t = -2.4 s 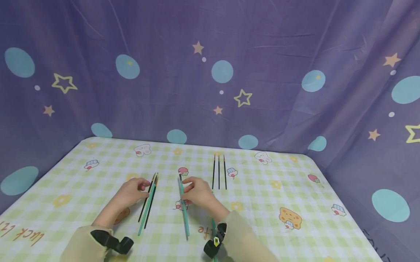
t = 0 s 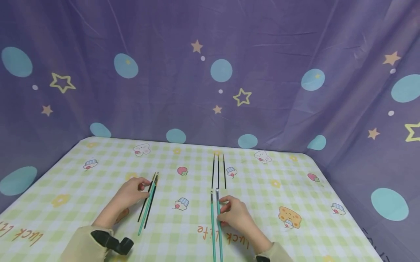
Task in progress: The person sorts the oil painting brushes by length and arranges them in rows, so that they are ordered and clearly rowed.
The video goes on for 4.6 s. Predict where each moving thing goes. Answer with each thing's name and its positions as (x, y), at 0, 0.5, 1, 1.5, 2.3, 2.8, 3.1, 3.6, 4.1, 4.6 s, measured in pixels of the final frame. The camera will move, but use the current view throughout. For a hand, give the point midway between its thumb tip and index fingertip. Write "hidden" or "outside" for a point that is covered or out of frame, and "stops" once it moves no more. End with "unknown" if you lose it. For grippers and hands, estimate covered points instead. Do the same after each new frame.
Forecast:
short black paintbrush: (151, 202) (151, 202) (151, 202) (151, 202) (151, 202) (150, 204) (151, 205) (156, 206) (158, 204) (167, 200)
right hand: (213, 210) (214, 210) (200, 196) (173, 191) (150, 193) (149, 194) (149, 195) (149, 200) (151, 195) (160, 188)

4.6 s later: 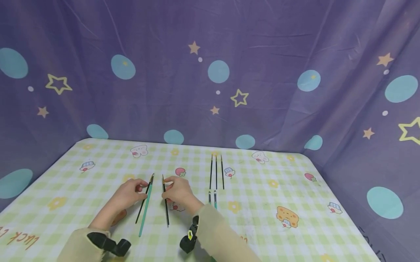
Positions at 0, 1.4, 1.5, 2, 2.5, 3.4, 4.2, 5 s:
short black paintbrush: (165, 201) (207, 179) (209, 178) (221, 173) (227, 172) stops
right hand: (158, 189) (200, 170) (203, 170) (216, 167) (222, 166) (222, 166) (193, 168) (159, 187)

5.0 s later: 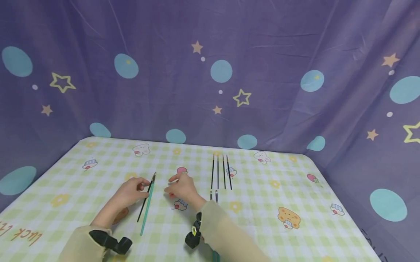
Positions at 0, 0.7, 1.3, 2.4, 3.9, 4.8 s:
long teal paintbrush: (148, 205) (148, 205) (148, 205) (160, 207) (200, 213) (223, 225)
right hand: (161, 186) (145, 196) (145, 199) (153, 200) (194, 204) (217, 216)

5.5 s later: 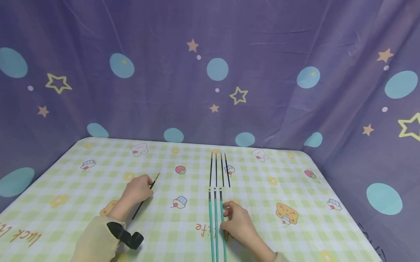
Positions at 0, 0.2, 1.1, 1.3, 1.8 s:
short black paintbrush: (146, 196) (151, 193) (185, 180) (190, 177) (202, 170)
left hand: (146, 188) (150, 184) (183, 173) (188, 170) (198, 162)

